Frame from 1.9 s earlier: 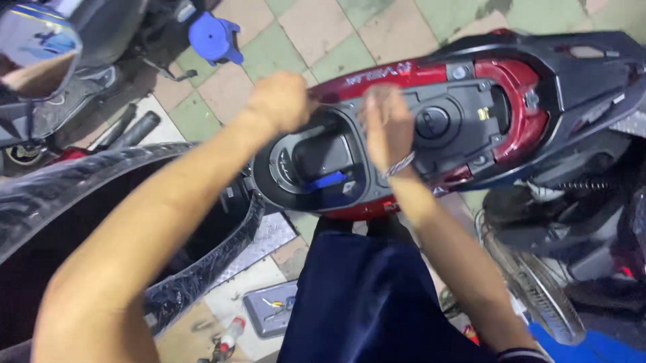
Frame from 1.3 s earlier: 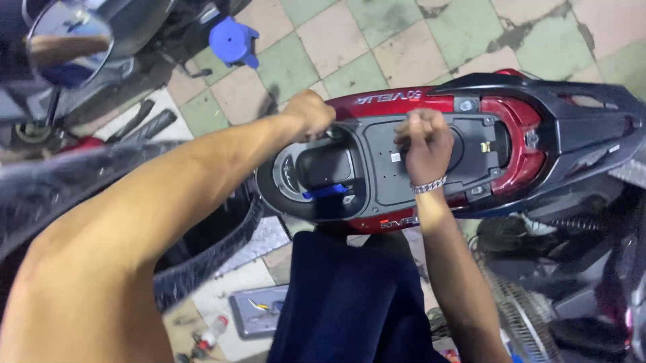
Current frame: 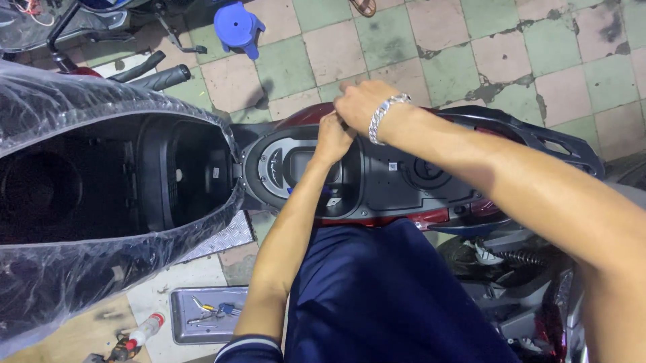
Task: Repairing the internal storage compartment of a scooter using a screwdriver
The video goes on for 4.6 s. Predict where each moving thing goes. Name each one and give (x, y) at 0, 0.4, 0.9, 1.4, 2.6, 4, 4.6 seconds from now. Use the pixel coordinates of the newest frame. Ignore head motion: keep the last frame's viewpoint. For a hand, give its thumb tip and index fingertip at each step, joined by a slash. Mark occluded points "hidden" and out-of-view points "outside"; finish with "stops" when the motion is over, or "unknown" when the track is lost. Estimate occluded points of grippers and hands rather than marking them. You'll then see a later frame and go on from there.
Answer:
blue-handled screwdriver: hidden hidden hidden hidden (434, 98) (273, 196) hidden
left hand: (352, 125)/(356, 118) (353, 127)/(353, 123) (354, 127)/(352, 120) (361, 134)/(360, 119) (369, 129)/(368, 128) (266, 187)/(274, 192) (242, 210)/(240, 210)
right hand: (347, 109)/(351, 114) (349, 110)/(352, 109) (343, 118)/(345, 114) (348, 105)/(353, 107) (436, 104)/(439, 92) (272, 201)/(274, 192) (230, 203)/(239, 202)

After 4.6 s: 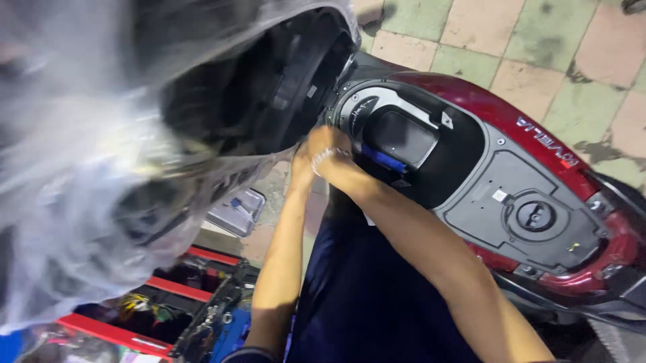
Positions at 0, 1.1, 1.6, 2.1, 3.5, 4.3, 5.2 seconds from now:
blue-handled screwdriver: hidden hidden (323, 131) (307, 119) (302, 133) (307, 132) (303, 139)
left hand: (318, 149)/(314, 146) (299, 135)/(295, 138) (325, 144)/(319, 138) (299, 129)/(297, 117) (316, 123)/(295, 121) (318, 137)/(318, 126) (309, 149)/(314, 141)
right hand: (315, 139)/(321, 141) (348, 161)/(337, 165) (346, 162)/(333, 169) (345, 162)/(341, 165) (302, 119)/(297, 122) (311, 118)/(305, 125) (313, 122)/(305, 122)

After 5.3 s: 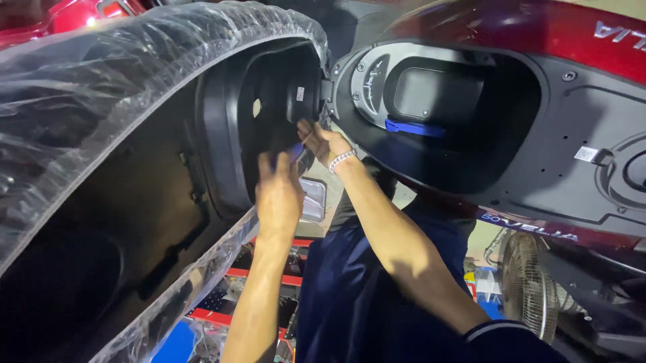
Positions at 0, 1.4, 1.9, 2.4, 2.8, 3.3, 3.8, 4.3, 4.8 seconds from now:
blue-handled screwdriver: (298, 150) (295, 155) (303, 183) (303, 128) (305, 127) (308, 103) (299, 104) (298, 98) (297, 109)
left hand: (293, 166)/(287, 158) (298, 159)/(284, 159) (287, 196)/(275, 190) (299, 138)/(286, 132) (301, 138)/(289, 131) (296, 116)/(297, 107) (293, 107)/(289, 112) (300, 132)/(297, 107) (300, 117)/(273, 107)
right hand: (312, 122)/(306, 121) (312, 112)/(323, 112) (347, 118)/(351, 113) (327, 91)/(321, 91) (328, 86)/(327, 88) (333, 88)/(330, 91) (329, 110)/(322, 109) (297, 80)/(293, 98) (306, 83)/(303, 89)

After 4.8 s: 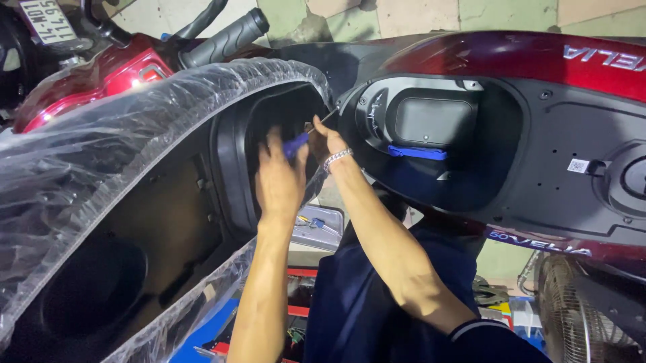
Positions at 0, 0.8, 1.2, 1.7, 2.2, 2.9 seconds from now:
blue-handled screwdriver: (304, 138) (307, 135) (306, 133) (316, 151) (325, 163) (434, 241)
left hand: (302, 144)/(280, 137) (297, 138)/(277, 148) (295, 141)/(285, 142) (328, 135)/(326, 127) (343, 118)/(341, 118) (343, 115)/(339, 113)
right hand: (313, 116)/(311, 122) (319, 114)/(316, 117) (318, 112)/(316, 116) (320, 121)/(326, 130) (325, 131)/(333, 140) (401, 214)/(402, 218)

